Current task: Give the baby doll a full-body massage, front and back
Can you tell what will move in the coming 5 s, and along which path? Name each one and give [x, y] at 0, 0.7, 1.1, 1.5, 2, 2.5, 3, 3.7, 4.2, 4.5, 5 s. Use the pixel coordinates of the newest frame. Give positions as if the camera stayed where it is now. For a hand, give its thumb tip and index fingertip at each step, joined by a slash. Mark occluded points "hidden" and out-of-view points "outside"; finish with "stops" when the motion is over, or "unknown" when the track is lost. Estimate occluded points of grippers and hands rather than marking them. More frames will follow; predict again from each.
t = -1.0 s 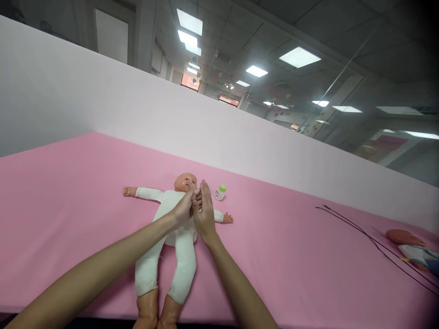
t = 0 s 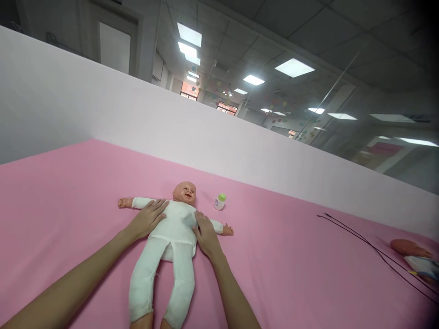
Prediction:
baby doll in white outfit: [174, 234] [174, 234] [174, 234] [174, 233] [174, 234] [173, 235] [171, 247] stops
left hand: [164, 214]/[168, 202] [136, 208]/[128, 204] [142, 195]/[134, 184] [156, 204]/[153, 195] [158, 215]/[162, 208] [154, 200]/[157, 196] [155, 205]/[155, 207] [157, 205]/[157, 211] [154, 217]/[156, 217] [153, 222]/[158, 217] [143, 196]/[119, 183]
right hand: [194, 224]/[195, 211] [225, 221]/[230, 229] [224, 213]/[225, 217] [207, 220]/[211, 213] [204, 229]/[200, 226] [206, 219]/[206, 212] [204, 219]/[201, 216] [203, 220]/[199, 222] [200, 233]/[199, 226] [201, 235]/[201, 229] [225, 216]/[224, 218]

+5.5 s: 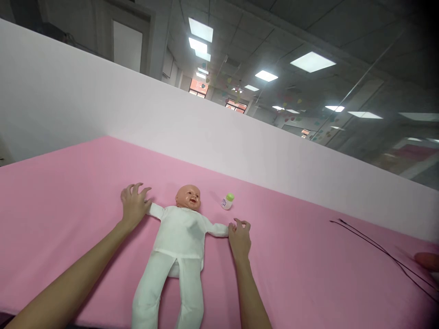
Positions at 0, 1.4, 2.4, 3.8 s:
baby doll in white outfit: [180, 244] [180, 231] stops
left hand: [150, 197]/[152, 191] [225, 185]/[231, 195] [194, 212]/[191, 199] [189, 217]/[186, 203]
right hand: [231, 222]/[231, 219] [232, 203]/[229, 195] [184, 218]/[185, 202] [189, 215]/[191, 204]

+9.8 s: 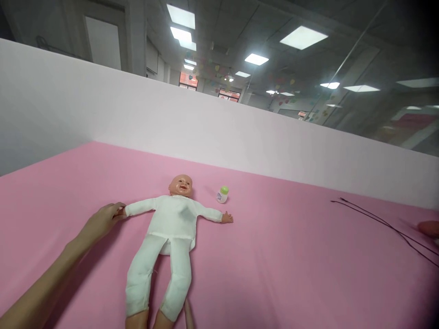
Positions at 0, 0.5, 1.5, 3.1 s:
left hand: [128, 211]/[124, 208] [151, 185]/[148, 188] [160, 190]/[157, 190] [141, 191]/[139, 195]

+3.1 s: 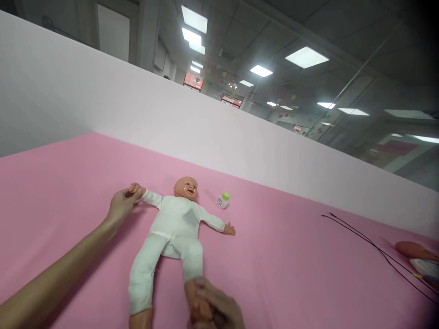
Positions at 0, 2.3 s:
left hand: [145, 190]/[142, 194] [153, 190]/[150, 181]

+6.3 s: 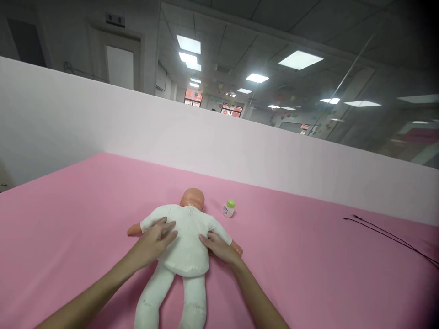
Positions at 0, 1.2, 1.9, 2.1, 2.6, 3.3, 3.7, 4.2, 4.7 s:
left hand: [175, 229]/[173, 233] [218, 215]/[212, 222] [216, 192]/[227, 202] [216, 190]/[227, 199] unknown
right hand: [200, 232]/[199, 241] [241, 224]/[239, 220] [234, 212]/[228, 202] [230, 209]/[228, 199] [205, 212]/[212, 194] [186, 246]/[183, 227] [192, 236]/[198, 220] [186, 227]/[186, 207] [190, 242]/[194, 226]

